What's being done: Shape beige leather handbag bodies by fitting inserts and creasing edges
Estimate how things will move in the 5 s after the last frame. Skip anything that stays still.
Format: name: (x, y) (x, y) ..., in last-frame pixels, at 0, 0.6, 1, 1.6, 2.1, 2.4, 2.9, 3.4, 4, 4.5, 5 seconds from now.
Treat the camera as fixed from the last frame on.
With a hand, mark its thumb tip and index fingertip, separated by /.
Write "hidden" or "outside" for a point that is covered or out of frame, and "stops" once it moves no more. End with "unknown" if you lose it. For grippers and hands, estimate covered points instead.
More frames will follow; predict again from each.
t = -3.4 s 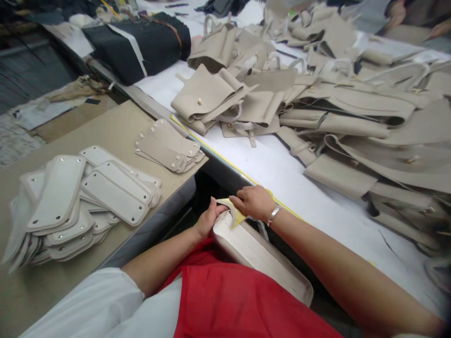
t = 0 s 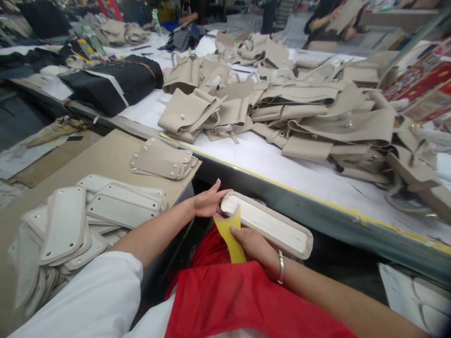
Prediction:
beige handbag body with white insert: (268, 227) (268, 222) (271, 220) (275, 226) (278, 230) (272, 226) (274, 229) (267, 223) (242, 224) (236, 223) (243, 221)
yellow forked creasing tool: (233, 235) (218, 218) (223, 217) (231, 218) (233, 227) (244, 237) (230, 234) (263, 196) (224, 166) (222, 168) (199, 182)
left hand: (220, 180)/(237, 192) (216, 182)/(236, 189) (229, 181)/(241, 190) (238, 186)/(240, 196) (248, 190)/(239, 197) (216, 183)/(228, 191) (239, 180)/(246, 192) (222, 197)/(232, 198) (221, 201)/(231, 202) (221, 201)/(228, 200) unknown
right hand: (229, 228)/(226, 240) (217, 217)/(212, 224) (221, 215)/(218, 224) (226, 215)/(223, 223) (233, 220)/(227, 225) (240, 232)/(235, 236) (229, 225)/(224, 233) (262, 195)/(260, 197) (219, 174)/(224, 173) (218, 174)/(221, 170) (206, 192)/(205, 180)

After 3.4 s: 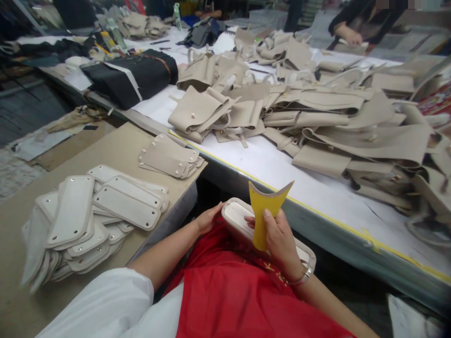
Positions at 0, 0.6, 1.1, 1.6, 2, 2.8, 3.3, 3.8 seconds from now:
beige handbag body with white insert: (266, 237) (242, 234) (236, 232) (243, 231) (249, 230) (255, 212) (268, 240) (272, 249)
yellow forked creasing tool: (265, 211) (242, 176) (242, 179) (210, 193) (259, 170) (217, 195) (294, 175) (294, 176)
right hand: (264, 209)/(263, 209) (222, 180)/(227, 179) (221, 180)/(224, 176) (207, 196)/(208, 184) (239, 171)/(244, 169) (210, 193)/(210, 185) (282, 186)/(293, 175) (233, 227)/(235, 204)

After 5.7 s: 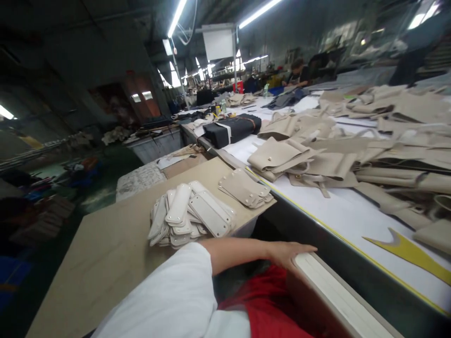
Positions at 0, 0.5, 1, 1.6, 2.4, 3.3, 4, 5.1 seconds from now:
beige handbag body with white insert: (338, 302) hidden hidden outside outside outside outside outside
studded beige leather base panel: (209, 214) (207, 213) (218, 193) outside (348, 314) (364, 326) (359, 322) (367, 329)
left hand: (306, 290)/(315, 251) (219, 230)/(218, 223) (215, 198)/(216, 190) (337, 302)/(329, 292) (320, 266)/(305, 262) outside/(411, 319) outside (325, 253)/(313, 248)

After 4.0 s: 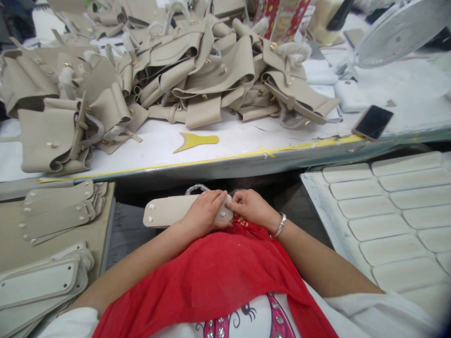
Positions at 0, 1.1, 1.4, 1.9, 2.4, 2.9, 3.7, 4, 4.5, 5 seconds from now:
beige handbag body with white insert: (189, 222) (177, 234) (145, 239) (139, 236) (134, 230) (135, 222) (132, 211) (145, 213) (144, 216) (141, 223)
studded beige leather base panel: (187, 210) (183, 214) (172, 212) (168, 214) (163, 213) (164, 209) (159, 204) (170, 205) (170, 206) (167, 210)
left hand: (229, 224)/(229, 195) (131, 204)/(132, 204) (134, 215)/(137, 220) (135, 214)/(137, 219) (136, 213)/(136, 219) (136, 210)/(140, 216) (130, 207)/(133, 215) (136, 209)/(140, 216) stops
right hand: (228, 205)/(235, 211) (220, 202)/(232, 205) (160, 224)/(164, 197) (142, 227)/(148, 199) (145, 225)/(148, 199) (145, 225)/(149, 199) (163, 226)/(166, 198) stops

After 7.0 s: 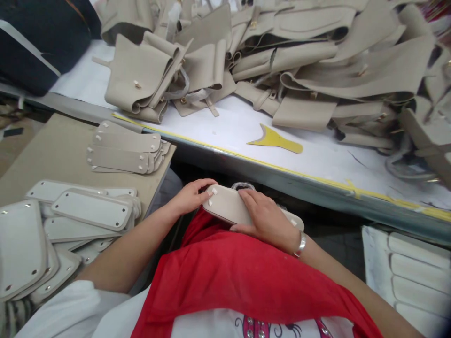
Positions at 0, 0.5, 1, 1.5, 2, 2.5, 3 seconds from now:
beige handbag body with white insert: (251, 222) (252, 228) (252, 228) (252, 228) (255, 228) (257, 229) (253, 232)
studded beige leather base panel: (252, 211) (253, 217) (253, 215) (253, 216) (257, 216) stops
left hand: (213, 193)/(217, 184) (237, 232)/(245, 194) (241, 233)/(244, 195) (256, 231)/(256, 200) (272, 240)/(272, 208) (298, 240)/(291, 217) (296, 227)/(287, 217)
right hand: (232, 221)/(236, 192) (237, 228)/(244, 198) (263, 232)/(271, 207) (277, 214)/(277, 210) (299, 227)/(293, 215) (313, 233)/(302, 225) (307, 240)/(301, 228)

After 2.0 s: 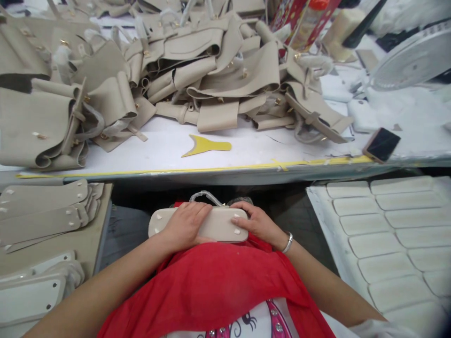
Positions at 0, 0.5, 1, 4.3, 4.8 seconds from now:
beige handbag body with white insert: (199, 237) (200, 237) (199, 242) (198, 249) (191, 250)
studded beige leather base panel: (199, 224) (200, 225) (198, 228) (196, 233) (189, 236)
left hand: (217, 241)/(213, 210) (238, 230)/(232, 211) (233, 219)/(229, 212) (139, 234)/(148, 216) (132, 233)/(146, 217)
right hand: (233, 219)/(230, 209) (245, 219)/(240, 215) (244, 227)/(240, 217) unknown

